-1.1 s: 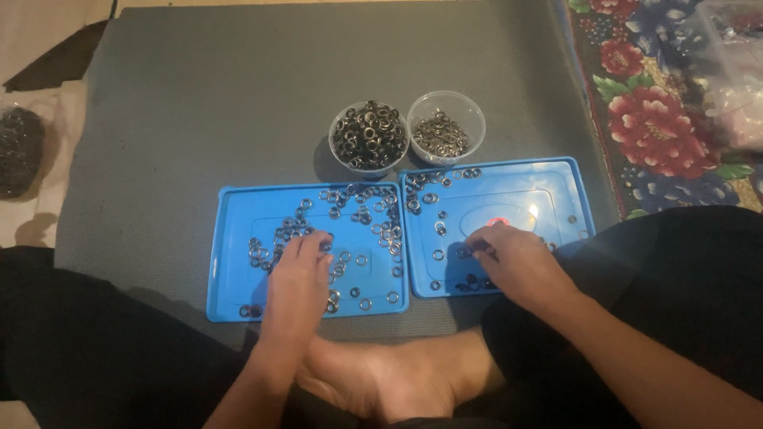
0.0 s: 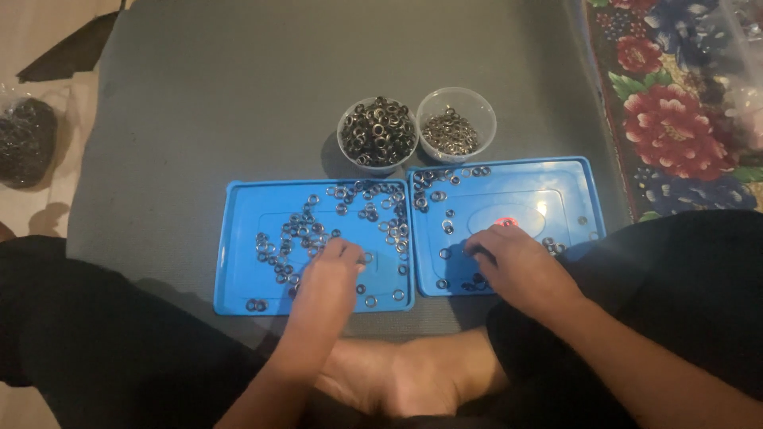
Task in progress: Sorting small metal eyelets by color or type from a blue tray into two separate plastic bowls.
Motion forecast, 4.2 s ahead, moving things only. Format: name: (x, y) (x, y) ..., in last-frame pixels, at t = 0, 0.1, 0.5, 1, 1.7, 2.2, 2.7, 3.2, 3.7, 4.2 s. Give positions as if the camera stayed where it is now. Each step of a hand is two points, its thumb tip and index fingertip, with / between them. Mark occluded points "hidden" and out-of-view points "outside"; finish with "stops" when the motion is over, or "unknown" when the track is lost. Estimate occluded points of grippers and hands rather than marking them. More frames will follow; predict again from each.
left hand: (362, 266)/(361, 260) (362, 266)/(361, 262) (360, 267)/(353, 267) (366, 288)/(364, 281) (332, 256)/(328, 249) (332, 274)/(334, 261) (347, 272)/(346, 265) (336, 292)/(334, 288) (345, 300)/(340, 291) (368, 307)/(371, 299)

